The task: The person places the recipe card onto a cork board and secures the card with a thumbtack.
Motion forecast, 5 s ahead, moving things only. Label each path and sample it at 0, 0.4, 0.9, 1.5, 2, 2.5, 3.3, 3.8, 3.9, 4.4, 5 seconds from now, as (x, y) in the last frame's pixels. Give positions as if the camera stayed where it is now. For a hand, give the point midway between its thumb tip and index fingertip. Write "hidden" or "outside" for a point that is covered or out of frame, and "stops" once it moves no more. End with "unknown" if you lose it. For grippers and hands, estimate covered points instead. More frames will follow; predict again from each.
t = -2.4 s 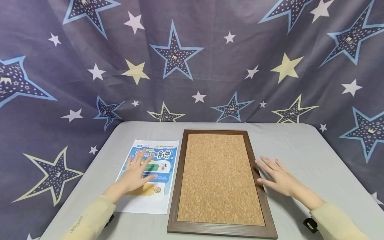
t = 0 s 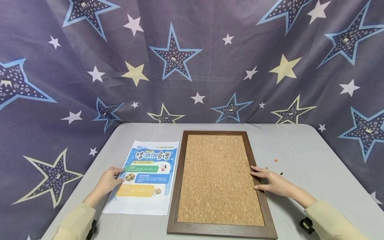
colorful printed recipe card: (147, 175) (147, 175) (146, 174) (142, 169) (155, 165) (176, 161) (202, 163) (213, 166) (214, 167) (217, 170) (218, 173)
left hand: (121, 175) (117, 174) (117, 175) (114, 173) (127, 168) (146, 164) (170, 165) (180, 167) (181, 167) (185, 169) (186, 172)

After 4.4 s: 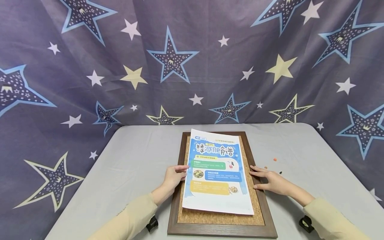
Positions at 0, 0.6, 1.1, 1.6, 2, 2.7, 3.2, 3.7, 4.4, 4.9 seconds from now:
left hand: (184, 170) (185, 173) (186, 174) (185, 174) (186, 173) (189, 177) unknown
right hand: (247, 179) (246, 179) (246, 179) (246, 179) (247, 179) (257, 168) (267, 161) stops

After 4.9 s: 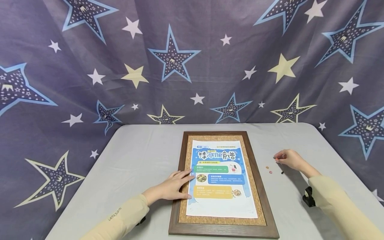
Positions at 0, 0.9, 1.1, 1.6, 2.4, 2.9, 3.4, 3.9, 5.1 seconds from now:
orange-red thumbtack: (277, 160) (275, 160) (272, 159) (264, 154) (245, 147) (229, 144) (214, 144) (202, 145) (195, 145)
right hand: (271, 159) (270, 159) (267, 158) (260, 154) (242, 146) (225, 144) (210, 144) (198, 144) (190, 146)

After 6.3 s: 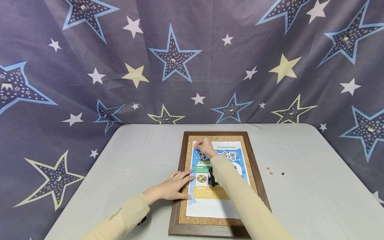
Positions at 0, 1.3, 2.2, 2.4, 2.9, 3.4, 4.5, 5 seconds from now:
right hand: (191, 146) (192, 146) (191, 146) (192, 146) (191, 146) (190, 146) (220, 160) (249, 166)

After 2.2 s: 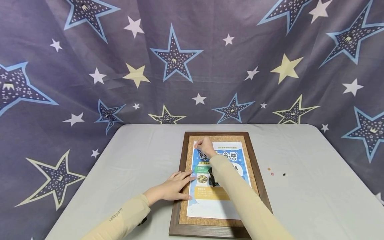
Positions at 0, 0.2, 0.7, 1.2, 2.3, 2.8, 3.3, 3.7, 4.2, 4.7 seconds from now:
right hand: (192, 146) (192, 146) (192, 146) (191, 146) (220, 160) (250, 166) (265, 169) stops

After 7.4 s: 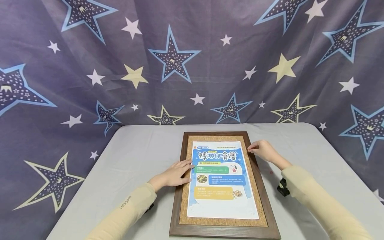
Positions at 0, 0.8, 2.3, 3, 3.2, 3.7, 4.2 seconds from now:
tan-orange thumbtack: (248, 150) (240, 146) stops
right hand: (245, 149) (236, 146) stops

